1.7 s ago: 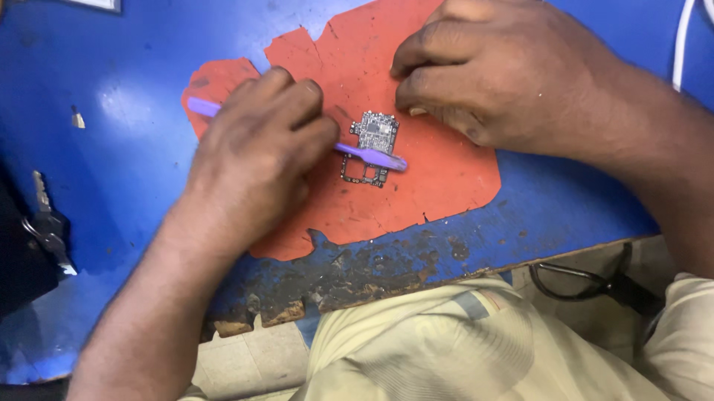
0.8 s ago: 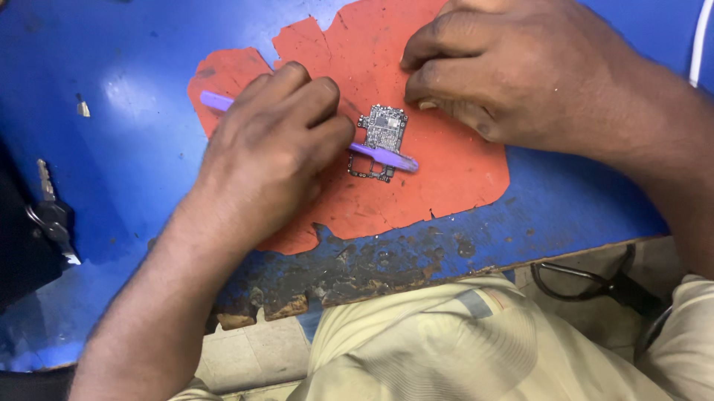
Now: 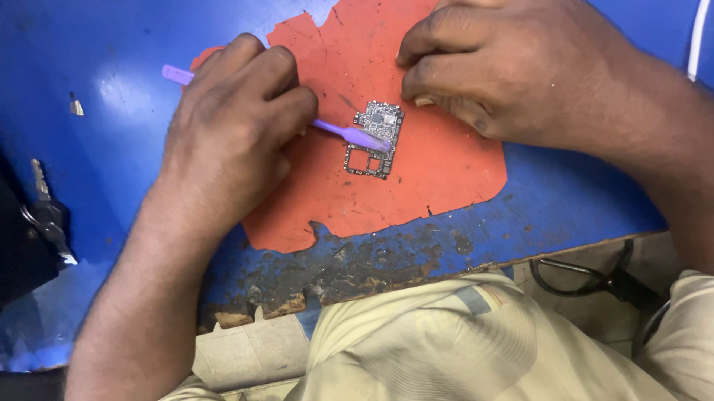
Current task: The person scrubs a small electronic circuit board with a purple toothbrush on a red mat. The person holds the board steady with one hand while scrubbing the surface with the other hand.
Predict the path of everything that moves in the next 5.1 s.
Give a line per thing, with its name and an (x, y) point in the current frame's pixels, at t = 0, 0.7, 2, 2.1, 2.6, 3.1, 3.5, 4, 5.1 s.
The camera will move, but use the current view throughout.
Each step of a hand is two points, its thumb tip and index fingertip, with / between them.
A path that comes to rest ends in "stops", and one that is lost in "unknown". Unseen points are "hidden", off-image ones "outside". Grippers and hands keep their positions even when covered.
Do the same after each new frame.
purple toothbrush: (279, 110) (333, 247) (405, 106) (416, 78) (398, 102) (423, 74) (415, 90) (423, 94) hidden
left hand: (291, 128)/(301, 119) (370, 198)/(374, 209) (348, 192)/(371, 109) (349, 191)/(370, 102) (347, 188)/(368, 92) (348, 188)/(368, 99) (340, 186)/(369, 108) (322, 179)/(368, 116) (321, 174)/(368, 115)
right hand: (455, 101)/(420, 90) (404, 190)/(390, 148) (455, 97)/(448, 78) (452, 82)/(449, 65) (448, 91)/(438, 69) (441, 78)/(442, 51) (456, 93)/(447, 69) (454, 89)/(439, 67) unknown

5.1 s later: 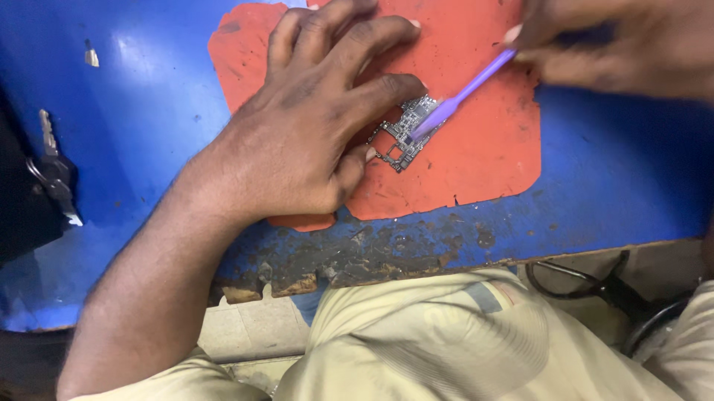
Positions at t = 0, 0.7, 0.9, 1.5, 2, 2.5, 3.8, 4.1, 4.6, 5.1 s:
purple toothbrush: hidden (458, 96) (489, 78) (468, 70) (444, 96) (461, 70) (457, 79) (459, 83) (481, 68) (451, 108)

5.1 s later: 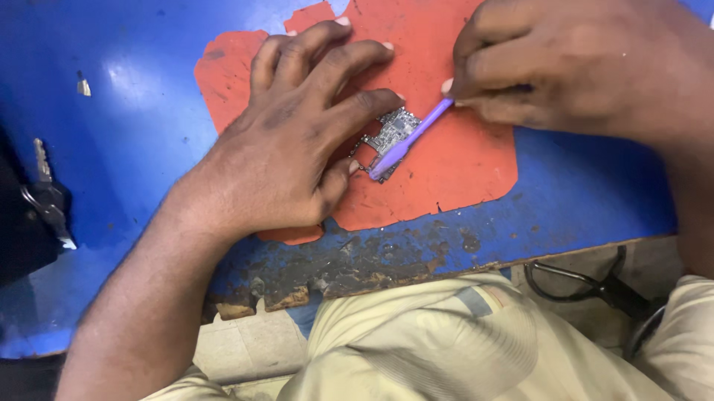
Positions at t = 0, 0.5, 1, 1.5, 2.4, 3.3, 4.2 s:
purple toothbrush: (432, 117) (466, 88) (428, 128) (456, 74) (435, 96) (419, 110) (427, 113)
left hand: (338, 169)/(390, 104) (339, 169)/(392, 104) (334, 171)/(387, 106) (336, 171)/(389, 106) (335, 169)/(392, 83) (336, 171)/(391, 98) (337, 169)/(392, 100)
right hand: (490, 107)/(481, 86) (485, 91)/(475, 74) (488, 114)/(475, 97) (486, 82)/(475, 63) (482, 89)/(477, 75) (486, 97)/(479, 82) (486, 101)/(475, 84)

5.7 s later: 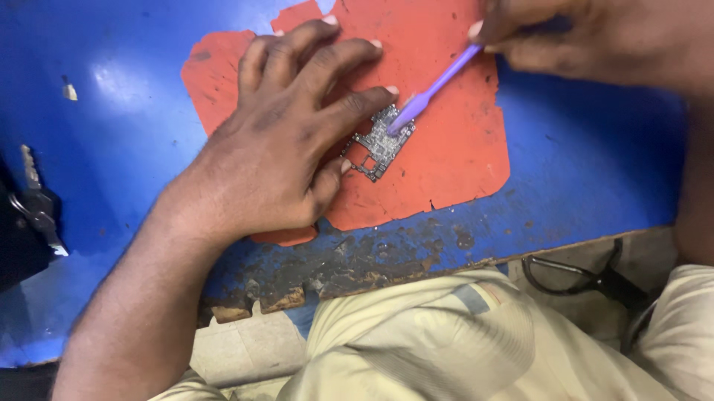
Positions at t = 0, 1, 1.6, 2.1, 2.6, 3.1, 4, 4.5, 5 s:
purple toothbrush: hidden (442, 92) (434, 71) (426, 94) (422, 85) (439, 75) (436, 99) (440, 98) (433, 113)

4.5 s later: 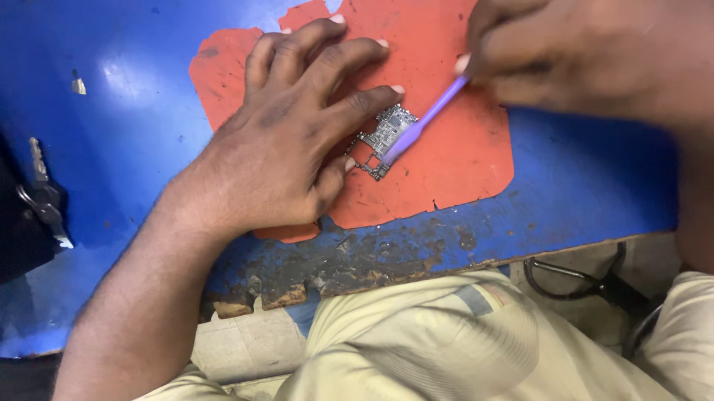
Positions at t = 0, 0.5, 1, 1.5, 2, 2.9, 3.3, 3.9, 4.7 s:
purple toothbrush: (446, 98) (439, 113) (437, 75) (422, 92) (435, 78) (454, 75) (447, 77) (462, 83) (462, 68)
left hand: (335, 169)/(390, 99) (333, 168)/(389, 97) (333, 170)/(388, 94) (332, 168)/(387, 93) (334, 169)/(388, 93) (333, 168)/(388, 95) (333, 169)/(386, 95) (336, 168)/(392, 95) (344, 183)/(392, 109)
right hand: (493, 91)/(478, 72) (492, 103)/(478, 87) (484, 71)/(473, 59) (479, 85)/(470, 66) (484, 79)/(471, 56) (487, 74)/(475, 53) (489, 81)/(476, 63) (496, 85)/(484, 69) (524, 41)/(500, 26)

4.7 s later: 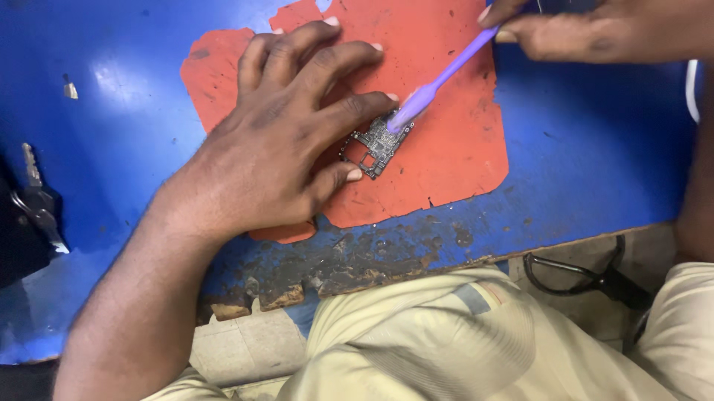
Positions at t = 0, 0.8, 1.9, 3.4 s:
purple toothbrush: (456, 65) (466, 10) hidden (376, 116)
small circuit board: (377, 140) (346, 131) (356, 153) (356, 149)
left hand: (340, 181)/(385, 106) (333, 95)/(344, 73) (344, 93)/(361, 84) (330, 96)/(356, 35)

